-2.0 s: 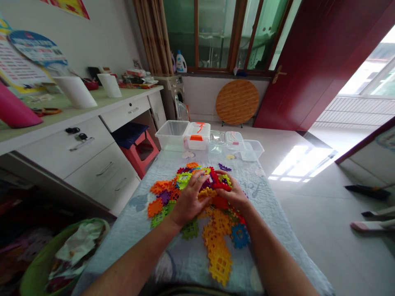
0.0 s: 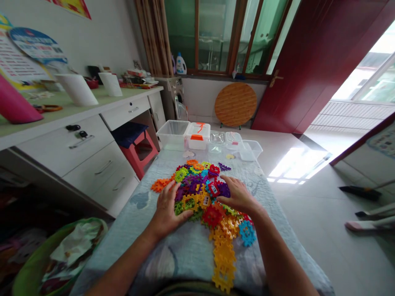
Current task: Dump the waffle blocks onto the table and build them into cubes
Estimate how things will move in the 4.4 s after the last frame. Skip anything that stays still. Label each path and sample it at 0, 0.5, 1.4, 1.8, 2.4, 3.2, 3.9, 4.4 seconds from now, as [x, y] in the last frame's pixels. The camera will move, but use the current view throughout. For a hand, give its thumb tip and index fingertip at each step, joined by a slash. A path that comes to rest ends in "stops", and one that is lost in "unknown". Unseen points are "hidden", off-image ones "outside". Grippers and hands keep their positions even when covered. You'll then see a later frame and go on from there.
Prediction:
pile of colorful waffle blocks: [203, 200] [204, 200] [204, 203] [203, 202] [205, 199] [204, 201] [200, 208] [200, 205]
right hand: [217, 197]/[216, 178] [223, 187]/[218, 180] [236, 199]/[234, 186] [226, 184]/[220, 178] [224, 186]/[224, 174] [214, 196]/[216, 171] [207, 198]/[212, 173] [196, 209]/[191, 186]

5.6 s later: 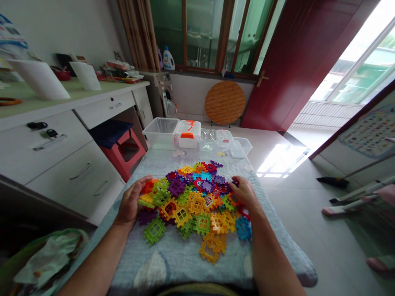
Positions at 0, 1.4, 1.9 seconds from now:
left hand: [137, 182]/[149, 179] [147, 182]/[150, 181] [147, 182]/[150, 181]
right hand: [230, 184]/[229, 180] [240, 183]/[236, 180] [241, 187]/[237, 174]

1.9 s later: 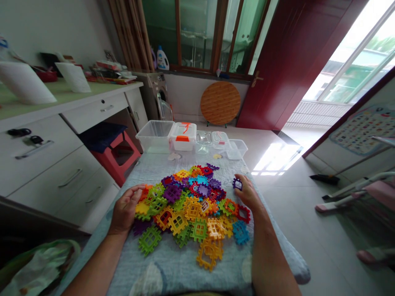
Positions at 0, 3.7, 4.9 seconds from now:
purple waffle block with window: [238, 184] [238, 174] [238, 174]
right hand: [237, 190]/[233, 177] [204, 173]/[209, 163] [199, 196]/[195, 196]

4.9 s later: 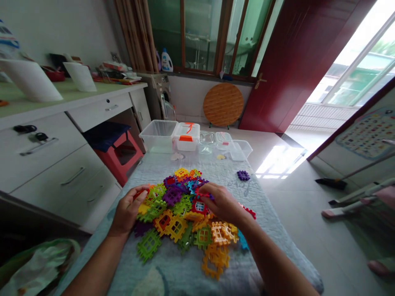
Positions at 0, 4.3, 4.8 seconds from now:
right hand: [204, 197]/[199, 197] [235, 185]/[237, 175] [234, 189]/[234, 177]

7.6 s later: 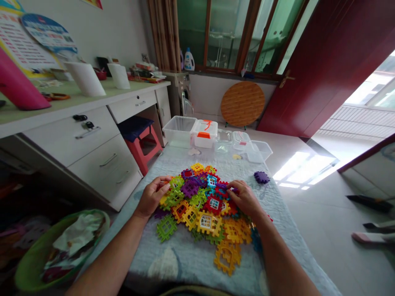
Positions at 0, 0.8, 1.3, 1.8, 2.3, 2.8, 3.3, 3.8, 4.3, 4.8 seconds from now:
purple waffle block: [190, 187] [190, 187] [195, 189] [203, 194] [215, 204] [215, 202] [211, 205] [210, 206] [239, 178] [248, 182]
left hand: [169, 185]/[170, 181] [178, 188]/[177, 179] [194, 196]/[200, 175] [201, 203]/[210, 177] [198, 183]/[198, 170] [173, 176]/[171, 172] [175, 178]/[175, 175] stops
right hand: [228, 190]/[227, 192] [226, 191]/[224, 189] [230, 191]/[227, 190] [230, 190]/[228, 189] [220, 198]/[216, 191] [219, 209]/[216, 192] [208, 214]/[210, 192] [212, 207]/[208, 199] [241, 180]/[244, 175] [250, 181]/[253, 179]

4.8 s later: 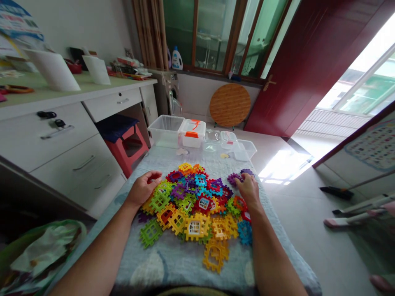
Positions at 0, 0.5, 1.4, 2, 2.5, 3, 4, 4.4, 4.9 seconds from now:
purple waffle block: [235, 179] [234, 179] [233, 177] [231, 177] [231, 171] [231, 173] stops
left hand: [162, 179]/[161, 176] [162, 179]/[161, 175] [162, 179]/[161, 176] [162, 179]/[161, 175] [162, 180]/[161, 176] [162, 179]/[161, 175] [190, 175]/[195, 175] [195, 174]/[200, 169] [165, 174]/[168, 172]
right hand: [236, 178]/[240, 176] [232, 182]/[239, 180] [232, 180]/[242, 178] [235, 184]/[229, 176] [234, 178]/[229, 170] [233, 181]/[228, 167] [226, 192]/[222, 185] stops

